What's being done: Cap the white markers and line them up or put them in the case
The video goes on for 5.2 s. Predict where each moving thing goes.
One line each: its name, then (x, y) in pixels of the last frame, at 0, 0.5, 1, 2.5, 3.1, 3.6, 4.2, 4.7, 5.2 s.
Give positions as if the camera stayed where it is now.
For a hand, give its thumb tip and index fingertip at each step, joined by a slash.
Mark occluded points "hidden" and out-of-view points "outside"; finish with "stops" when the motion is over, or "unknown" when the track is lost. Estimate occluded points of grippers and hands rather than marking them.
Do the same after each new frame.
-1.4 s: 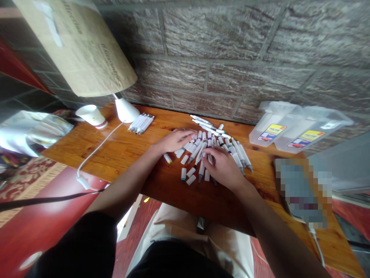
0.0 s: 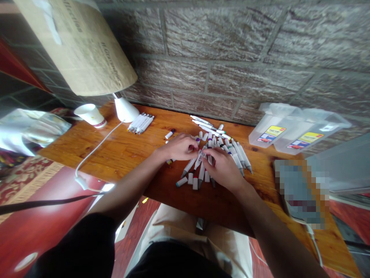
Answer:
white marker with red tip: (189, 165) (186, 168) (193, 142) (175, 162) (194, 154) (167, 121) (149, 124) stops
left hand: (197, 153)/(195, 153) (196, 158)/(193, 156) (196, 134)/(190, 136) (188, 122)/(184, 132) (195, 156)/(197, 153) (168, 123)/(168, 124) (152, 128)/(147, 125) (151, 127)/(149, 126) (163, 113)/(162, 115)
right hand: (204, 158)/(201, 154) (204, 158)/(201, 154) (204, 158)/(201, 154) (186, 164)/(184, 163) (202, 156)/(200, 151) (203, 155)/(199, 148) (209, 149)/(206, 148) (209, 150)/(205, 148) (193, 163)/(188, 157)

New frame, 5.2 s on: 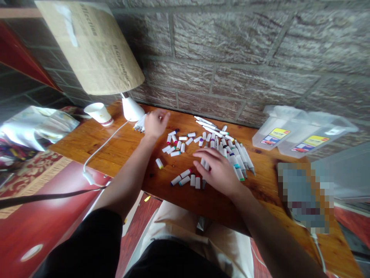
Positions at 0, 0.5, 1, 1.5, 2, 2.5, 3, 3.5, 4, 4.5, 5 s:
white marker: hidden hidden hidden (208, 149) (207, 148) (225, 134) (220, 136) (215, 139) (177, 126) (165, 131) (160, 128)
left hand: (168, 113)/(167, 115) (147, 97)/(158, 104) (177, 114)/(184, 121) (186, 116)/(196, 124) (191, 122)/(197, 128) (191, 121)/(200, 127) (199, 124)/(212, 128) (209, 140)/(207, 138) (179, 125)/(177, 125) (167, 128)/(164, 130) (163, 126)/(159, 124)
right hand: (197, 162)/(192, 157) (154, 175)/(152, 160) (190, 148)/(191, 139) (210, 146)/(209, 148) (202, 151)/(203, 146) (219, 137)/(218, 136) (212, 140)/(210, 138) (206, 143)/(206, 140) (214, 139)/(213, 140) (212, 140)/(210, 141) (211, 141)/(209, 141)

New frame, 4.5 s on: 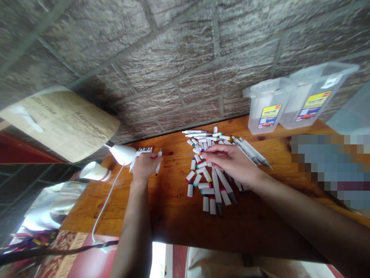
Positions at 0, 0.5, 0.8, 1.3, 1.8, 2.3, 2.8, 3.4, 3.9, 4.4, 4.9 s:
white marker: (158, 161) (152, 161) (151, 157) (150, 157) (150, 158) (146, 162) stops
white marker: (217, 189) (217, 189) (217, 189) (217, 189) (217, 189) (216, 197) (212, 190) (206, 178) (198, 166) (195, 164) (175, 154)
left hand: (160, 157)/(159, 159) (155, 156)/(152, 156) (154, 156)/(150, 157) (153, 156)/(149, 157) (154, 150)/(150, 152) (186, 154)/(183, 160) (192, 157)/(188, 163) (190, 153)/(195, 159) (204, 167)/(205, 163) (204, 169)/(200, 162) (180, 154)/(178, 154)
right hand: (202, 155)/(202, 156) (201, 156)/(201, 156) (201, 156)/(201, 156) (203, 161)/(201, 163) (209, 162)/(207, 165) (210, 178)/(211, 173) (213, 177)/(212, 170) (201, 161)/(206, 155) (200, 154)/(216, 151) (197, 161)/(206, 153) (201, 156)/(205, 152)

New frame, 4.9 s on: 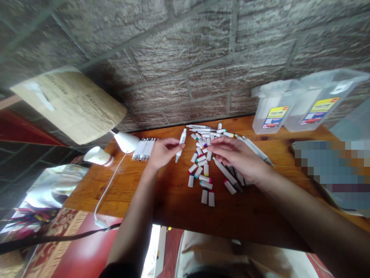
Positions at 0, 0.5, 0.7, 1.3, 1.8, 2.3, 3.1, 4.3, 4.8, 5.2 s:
white marker: (180, 145) (159, 146) (159, 147) (157, 146) (155, 150) stops
white marker: (228, 175) (228, 175) (228, 175) (225, 184) (218, 174) (207, 161) (170, 144) (161, 148) stops
white cap with pink end: (230, 188) (230, 188) (230, 188) (220, 194) stops
left hand: (184, 146)/(182, 146) (162, 149)/(158, 148) (161, 149)/(157, 148) (157, 148)/(155, 147) (185, 142)/(183, 148) (199, 151)/(203, 157) (173, 141)/(172, 141) (163, 148)/(159, 147) (162, 147)/(158, 146) (158, 139)/(156, 143)
right hand: (206, 148)/(209, 146) (209, 151)/(208, 151) (215, 155)/(214, 158) (212, 165)/(217, 164) (208, 156)/(208, 157) (209, 142)/(207, 145) (207, 143)/(205, 143) (209, 144)/(209, 143) (226, 135)/(223, 135) (218, 155)/(220, 155)

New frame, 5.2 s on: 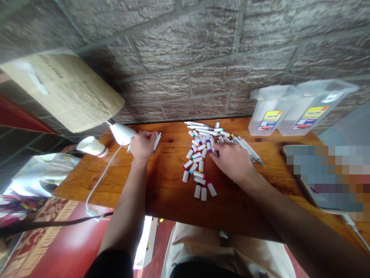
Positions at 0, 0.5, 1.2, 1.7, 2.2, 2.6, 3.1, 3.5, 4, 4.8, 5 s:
white marker: (213, 144) (212, 144) (197, 143) (189, 140) (187, 139) (185, 138) (160, 140) stops
left hand: (155, 132)/(153, 136) (163, 128)/(162, 135) (196, 143)/(198, 150) (192, 141)/(194, 144) (194, 146)/(192, 143) (191, 144)/(188, 143) (163, 141)/(160, 142) (164, 143)/(159, 143) (163, 143)/(158, 143) (159, 142)/(157, 142) (160, 140)/(158, 140)
right hand: (214, 152)/(215, 153) (215, 151)/(217, 152) (202, 144)/(201, 144) (197, 150)/(198, 146) (198, 150)/(198, 147) (198, 151)/(198, 149) (198, 152)/(197, 150) (198, 151)/(198, 150) (201, 150)/(200, 149) (203, 152)/(202, 153) (215, 142)/(213, 144)

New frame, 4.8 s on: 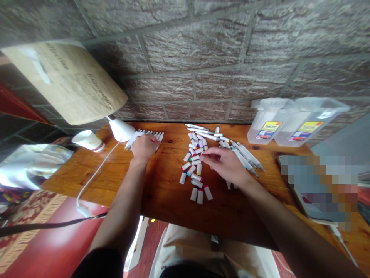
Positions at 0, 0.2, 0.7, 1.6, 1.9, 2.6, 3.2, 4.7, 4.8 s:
white marker: hidden (222, 164) (218, 160) (213, 154) (212, 156) (200, 151) (168, 139) (163, 140) (163, 140)
left hand: (159, 142)/(157, 141) (160, 139)/(157, 140) (183, 141)/(181, 144) (188, 144)/(186, 148) (191, 144)/(190, 150) (199, 158)/(201, 150) (170, 139)/(167, 140) (164, 142)/(160, 139) (164, 142)/(161, 141)
right hand: (203, 155)/(201, 156) (215, 146)/(213, 148) (217, 156)/(219, 157) (214, 156)/(216, 158) (209, 151)/(208, 150) (201, 153)/(198, 150) (205, 145)/(203, 146) (225, 148)/(223, 151) (226, 152)/(226, 155)

